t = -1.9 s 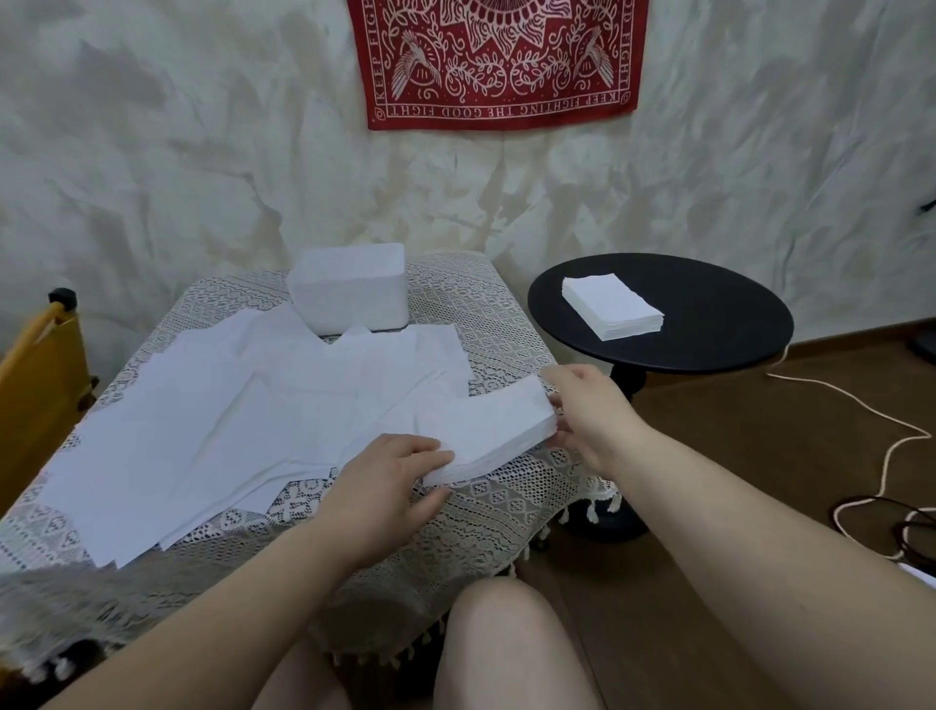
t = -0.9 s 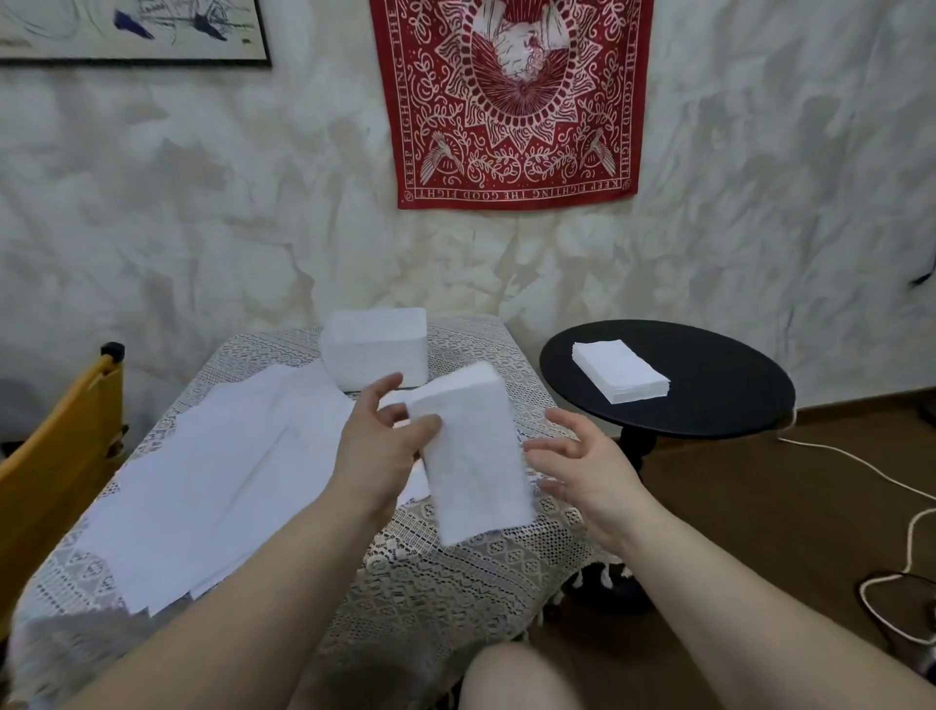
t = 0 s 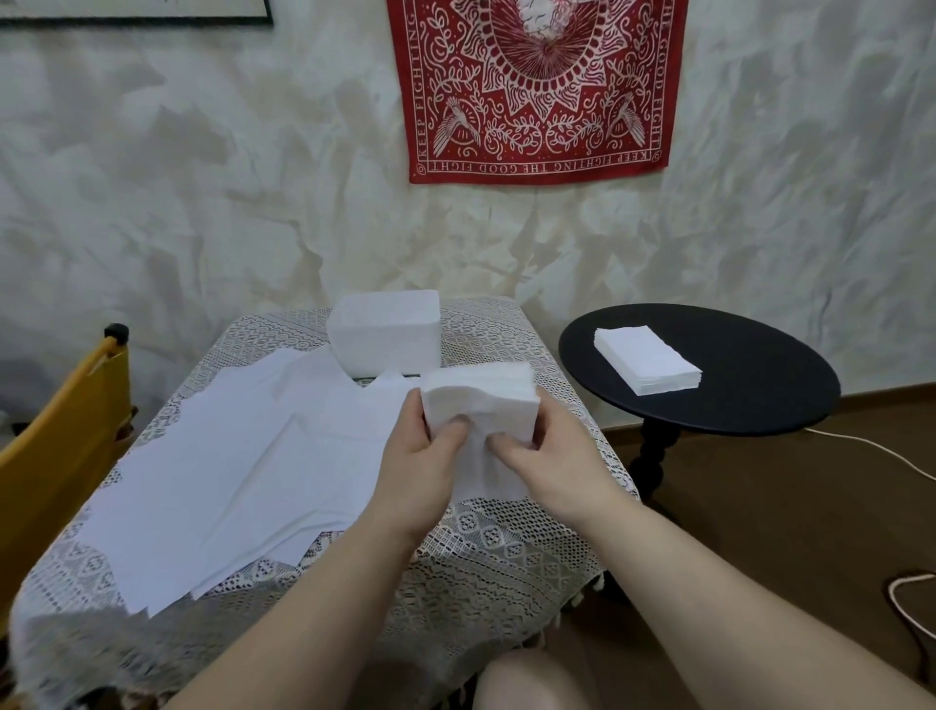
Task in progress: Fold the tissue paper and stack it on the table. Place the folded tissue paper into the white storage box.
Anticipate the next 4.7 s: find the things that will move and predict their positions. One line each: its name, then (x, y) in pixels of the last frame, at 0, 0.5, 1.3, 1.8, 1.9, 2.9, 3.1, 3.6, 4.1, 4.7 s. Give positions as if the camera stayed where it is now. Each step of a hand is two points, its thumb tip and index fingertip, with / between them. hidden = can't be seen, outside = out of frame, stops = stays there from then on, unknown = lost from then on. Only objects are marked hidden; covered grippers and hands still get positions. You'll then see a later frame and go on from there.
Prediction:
stack of folded white tissues: (480, 429) (481, 442) (474, 444) (468, 450) (466, 450) (465, 366) (454, 338) (460, 346) (546, 326) (532, 363)
white plastic storage box: (386, 332) (386, 332) (386, 332) (386, 332) (386, 332) (386, 332) (386, 332) (386, 328) (433, 359) (450, 427)
left hand: (465, 424)/(463, 394) (452, 430)/(463, 416) (444, 418)/(450, 435) (429, 404)/(449, 416) (425, 401)/(437, 413) (380, 337)/(374, 337) (338, 290)/(317, 289) (324, 327)/(325, 342) (341, 365)/(345, 400) (380, 387)/(358, 353)
right hand: (489, 441)/(491, 403) (486, 447)/(490, 400) (485, 452)/(481, 425) (475, 426)/(485, 414) (464, 435)/(484, 414) (500, 374)/(497, 363) (488, 345)/(485, 333) (489, 349)/(484, 334) (577, 344)/(574, 322) (568, 379)/(565, 358)

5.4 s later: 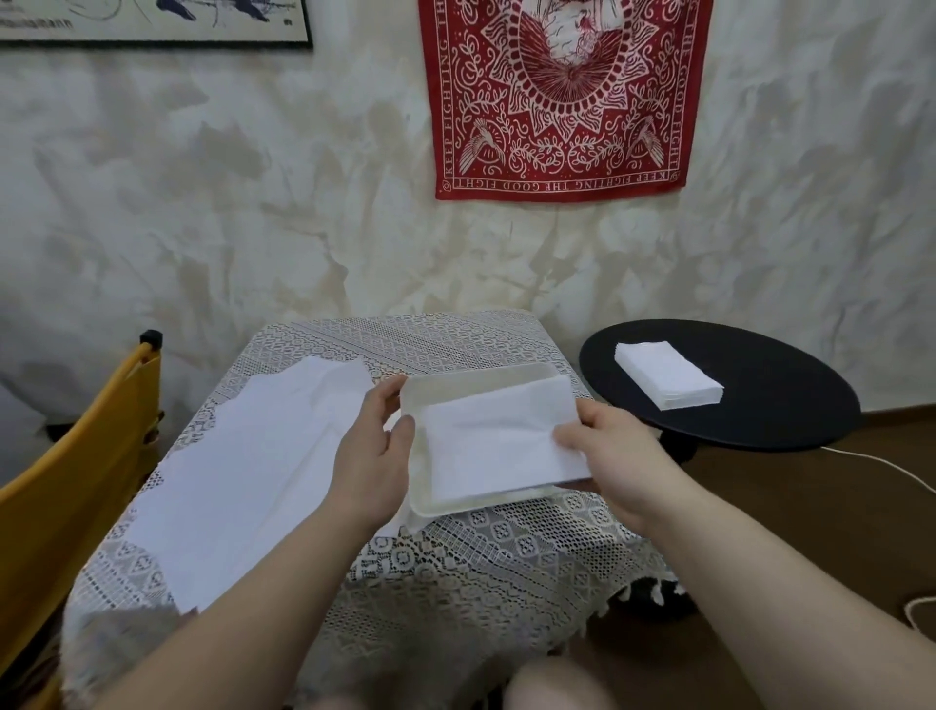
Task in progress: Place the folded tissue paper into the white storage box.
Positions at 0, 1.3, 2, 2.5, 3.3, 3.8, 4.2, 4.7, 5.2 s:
stack of folded white tissues: (502, 438) (468, 452) (466, 462) (463, 460) (459, 460) (494, 450) (467, 461) (469, 459) (482, 444)
left hand: (405, 414)/(405, 376) (404, 420)/(399, 376) (408, 418)/(406, 374) (405, 416)/(404, 373) (406, 417)/(404, 374) (405, 414)/(404, 374) (410, 414)/(405, 373) (410, 414)/(405, 371) (458, 472)/(450, 423)
right hand: (555, 433)/(536, 416) (528, 439)/(523, 412) (477, 492)/(455, 404) (470, 490)/(457, 400) (449, 489)/(451, 410) (422, 490)/(420, 418) (483, 488)/(471, 402) (459, 456)/(459, 388) (518, 502)/(495, 463)

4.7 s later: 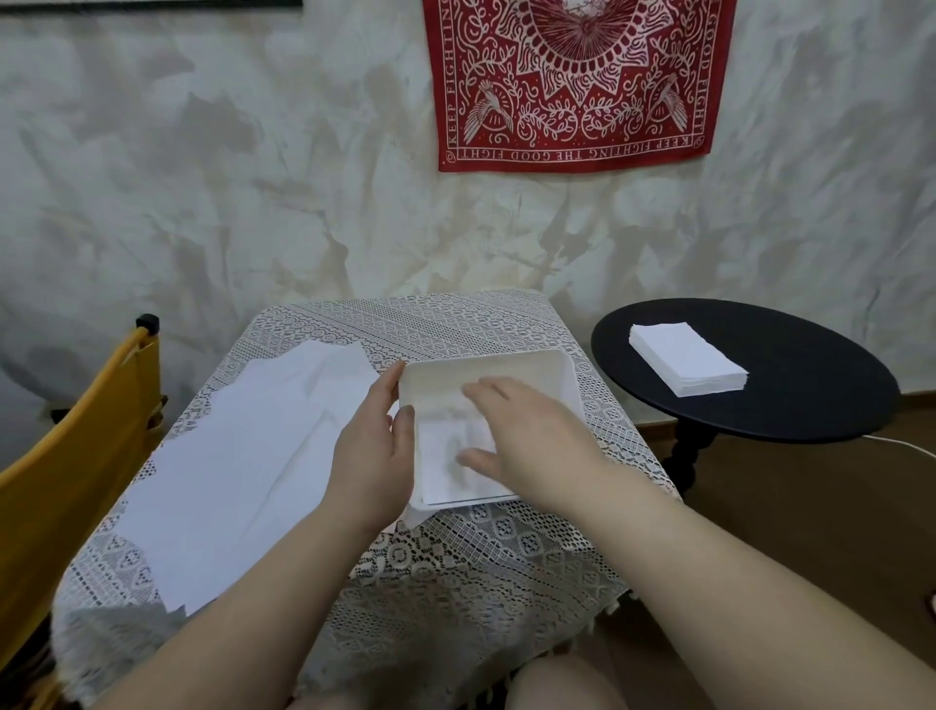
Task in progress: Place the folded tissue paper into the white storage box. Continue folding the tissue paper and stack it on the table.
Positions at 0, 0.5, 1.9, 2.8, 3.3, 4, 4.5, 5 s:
stack of folded white tissues: (468, 454) (482, 438) hidden hidden hidden hidden hidden hidden
white plastic storage box: (490, 429) (491, 420) (495, 319) stops
white tissue sheet: hidden hidden hidden (352, 401) (352, 401) (341, 397) (367, 313) (495, 466)
left hand: (404, 405)/(399, 358) (455, 470)/(447, 415) (468, 322)/(454, 299) (321, 471)/(307, 448) (271, 465)/(247, 433) (289, 369)/(294, 373) (329, 302)/(325, 286) (469, 410)/(445, 431)
right hand: (457, 450)/(458, 377) (522, 498)/(497, 457) (539, 328)/(530, 306) (411, 435)/(414, 420) (351, 365)/(357, 334) (361, 340)/(353, 342) (399, 302)/(398, 312) (479, 420)/(480, 396)

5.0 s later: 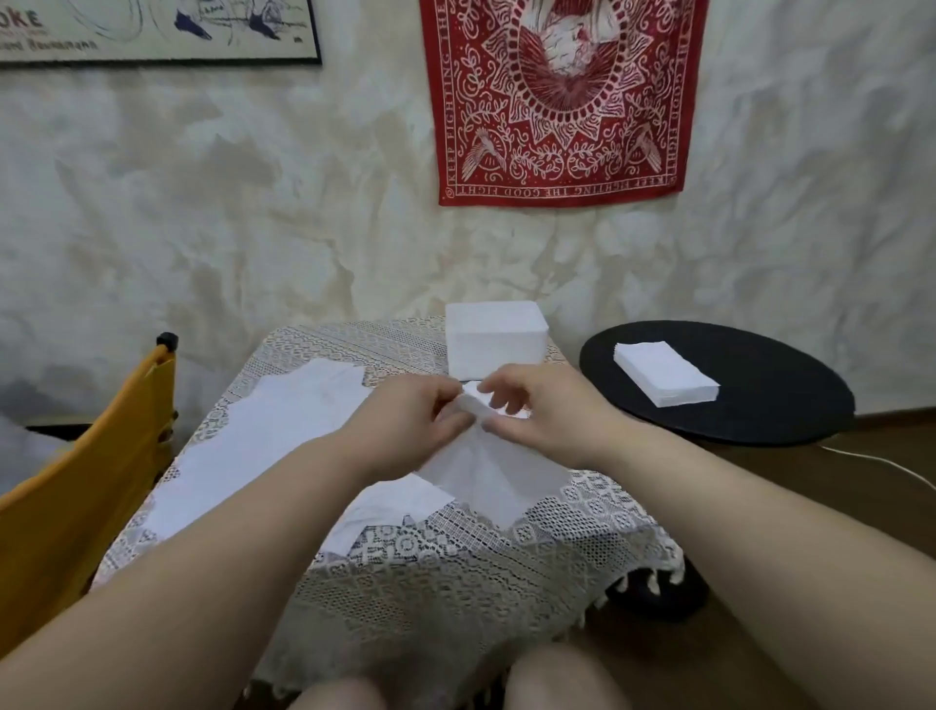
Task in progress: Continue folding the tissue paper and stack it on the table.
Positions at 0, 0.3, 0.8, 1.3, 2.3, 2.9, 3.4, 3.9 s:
white tissue sheet: (493, 461) (500, 404) (492, 439) (517, 446) (533, 506) stops
white tissue sheet: hidden hidden hidden hidden hidden (335, 477) (309, 492) (327, 504)
left hand: (470, 409)/(451, 426) (507, 434)/(477, 395) (483, 427)/(488, 422) (466, 408)/(472, 407) (491, 536)/(492, 544) (281, 524)/(246, 483) (251, 506)/(257, 506) (355, 557)/(353, 523)
right hand: (479, 418)/(480, 398) (530, 398)/(537, 394) (497, 440)/(506, 400) (574, 408)/(567, 406) (589, 537)/(591, 538) (386, 480)/(383, 469) (364, 505)/(357, 479) (381, 524)/(366, 523)

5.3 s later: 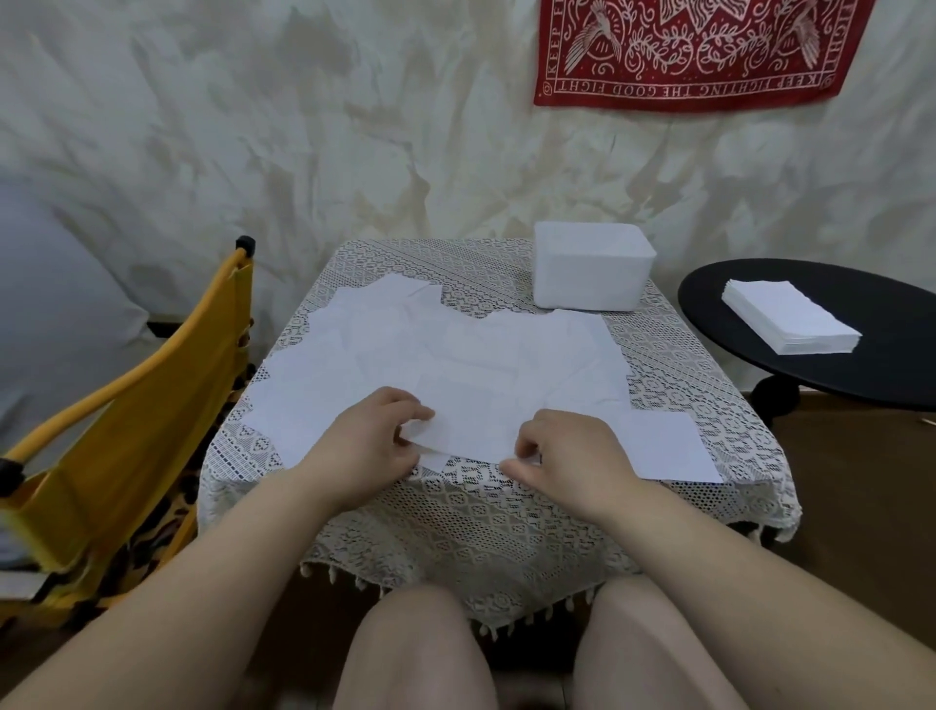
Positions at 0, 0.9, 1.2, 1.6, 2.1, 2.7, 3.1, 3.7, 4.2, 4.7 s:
white tissue sheet: (471, 420) (624, 364) (634, 435) (636, 438) (639, 442) (637, 443) (644, 450) stops
white tissue sheet: hidden hidden hidden hidden hidden hidden (427, 408) (386, 426) (397, 415) (387, 429)
left hand: (415, 444)/(432, 412) (557, 396)/(566, 392) (567, 459)/(575, 455) (580, 478)/(576, 453) (578, 469)/(578, 461) (571, 466)/(570, 460) (397, 452)/(380, 421) (326, 487)/(341, 454) (409, 448)/(412, 427) (316, 458)/(335, 428)
right hand: (496, 454)/(517, 453) (700, 389)/(691, 376) (700, 475)/(689, 466) (704, 482)/(696, 472) (704, 491)/(696, 475) (670, 469)/(679, 468) (486, 422)/(478, 399) (449, 435)/(443, 413) (413, 447)/(410, 435) (436, 441)/(431, 450)

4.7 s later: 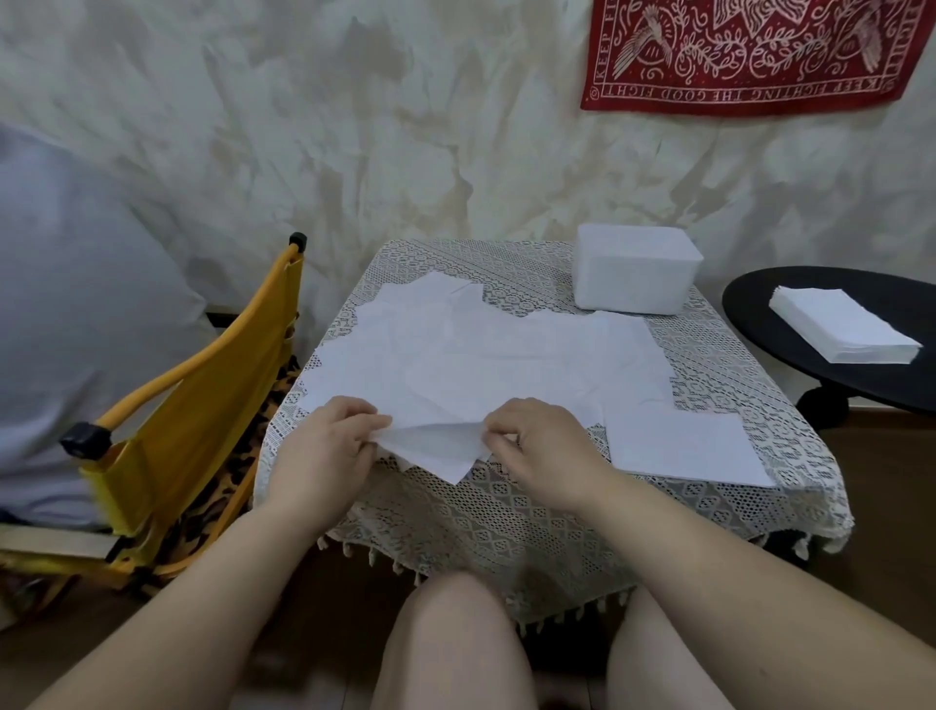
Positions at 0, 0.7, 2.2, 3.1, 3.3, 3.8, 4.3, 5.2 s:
white tissue sheet: (684, 445) (684, 445) (684, 445) (684, 445) hidden hidden hidden (720, 405)
white tissue sheet: (436, 417) (473, 389) (590, 323) (677, 439) (675, 441) (677, 440) (677, 441) (702, 403)
left hand: (369, 441)/(387, 414) (421, 383)/(410, 368) (520, 314)/(527, 307) (625, 465)/(628, 461) (629, 467)/(622, 458) (632, 473)/(623, 454) (622, 464)/(615, 445) (656, 376)/(648, 370)
right hand: (485, 429)/(478, 439) (531, 380)/(528, 378) (674, 311)/(663, 305) (764, 484)/(758, 474) (751, 488)/(755, 481) (756, 493)/(758, 482) (750, 494)/(761, 469) (784, 394)/(771, 388)

